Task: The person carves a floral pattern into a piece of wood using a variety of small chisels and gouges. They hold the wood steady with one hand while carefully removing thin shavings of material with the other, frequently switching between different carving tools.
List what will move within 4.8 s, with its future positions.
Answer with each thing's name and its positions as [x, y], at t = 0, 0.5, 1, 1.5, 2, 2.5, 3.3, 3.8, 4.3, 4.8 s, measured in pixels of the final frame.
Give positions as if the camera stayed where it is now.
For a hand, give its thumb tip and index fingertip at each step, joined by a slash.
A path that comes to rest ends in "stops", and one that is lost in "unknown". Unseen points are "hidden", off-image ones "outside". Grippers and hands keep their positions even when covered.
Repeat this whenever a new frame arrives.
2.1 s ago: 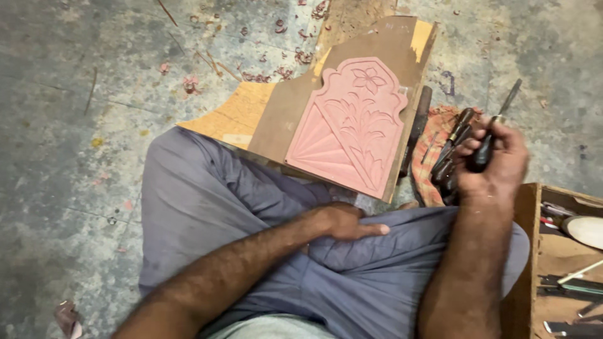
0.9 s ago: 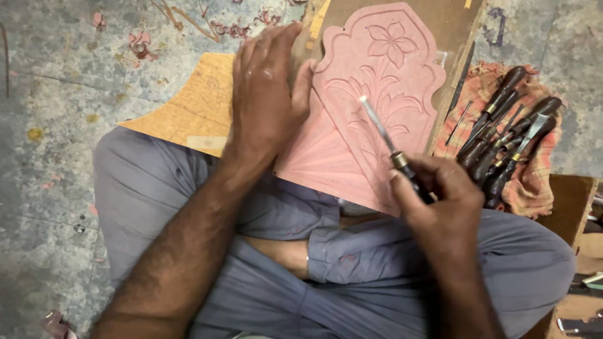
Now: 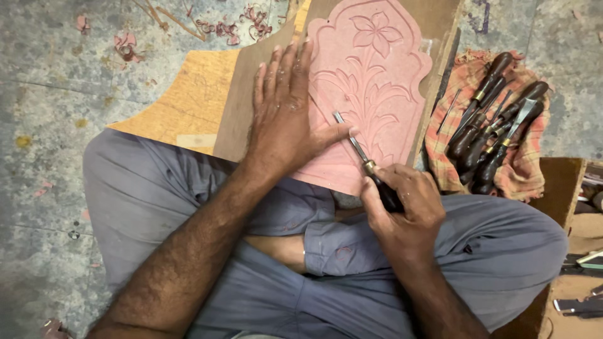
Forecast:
black-handled carving chisel: [367, 163] [367, 161] [372, 168] [373, 165] [367, 152] [367, 150] [360, 147] [373, 152] [373, 163] [375, 160]
left hand: [353, 135]/[303, 42] [353, 135]/[303, 43] [354, 141]/[302, 45] [353, 135]/[303, 45] [353, 124]/[305, 40] [351, 123]/[297, 31] [341, 115]/[294, 27] [306, 81]/[271, 11] [356, 133]/[298, 30] [357, 132]/[299, 32]
right hand: [370, 183]/[381, 174] [371, 181]/[382, 171] [373, 186]/[385, 175] [373, 180]/[385, 171] [372, 171]/[382, 159] [369, 169]/[380, 157] [363, 166]/[372, 155] [376, 172]/[388, 159] [378, 182]/[389, 171] [378, 178]/[390, 166]

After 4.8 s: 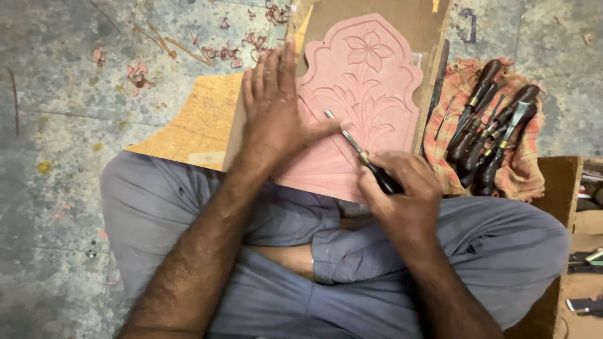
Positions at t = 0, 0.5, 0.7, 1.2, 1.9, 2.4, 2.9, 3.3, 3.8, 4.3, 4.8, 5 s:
black-handled carving chisel: [362, 154] [360, 153] [357, 146] [355, 144] [380, 145] [359, 163] [348, 145] [349, 145] [337, 131] [359, 162] [363, 163] [360, 159]
left hand: [345, 130]/[284, 40] [344, 128]/[285, 39] [342, 122]/[286, 38] [339, 120]/[284, 39] [300, 73]/[269, 19] [341, 137]/[283, 48] [335, 124]/[287, 47] [339, 125]/[291, 50] [328, 107]/[292, 47] [281, 72]/[260, 27] [344, 136]/[284, 39] [341, 133]/[284, 40]
right hand: [366, 171]/[375, 158] [366, 168]/[373, 156] [364, 164]/[372, 149] [361, 161]/[370, 148] [385, 161]/[394, 148] [361, 179]/[370, 167] [351, 163]/[359, 150] [355, 164]/[362, 152] [341, 148]/[349, 136] [365, 176]/[373, 163] [368, 180]/[375, 167] [365, 175]/[372, 163]

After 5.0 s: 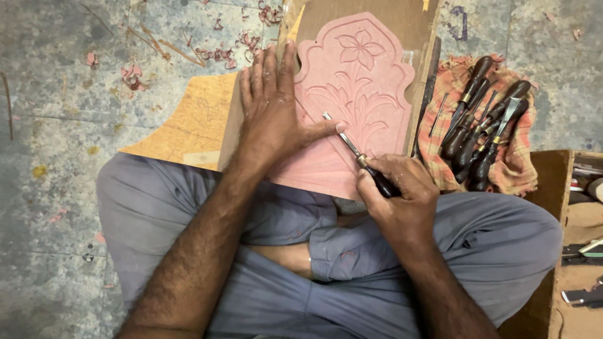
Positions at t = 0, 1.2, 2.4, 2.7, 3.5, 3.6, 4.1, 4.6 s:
black-handled carving chisel: [360, 157] [349, 145] [362, 168] [362, 168] [353, 154] [351, 150] [388, 157] [355, 149]
left hand: [342, 133]/[285, 42] [332, 120]/[280, 41] [345, 143]/[289, 54] [345, 143]/[289, 55] [335, 125]/[288, 53] [333, 121]/[288, 53] [375, 129]/[327, 51] [339, 120]/[292, 48]
right hand: [365, 173]/[372, 161] [356, 161]/[361, 148] [365, 184]/[374, 173] [366, 184]/[373, 172] [357, 169]/[366, 157] [356, 166]/[363, 153] [384, 169]/[392, 160] [360, 165]/[367, 155]

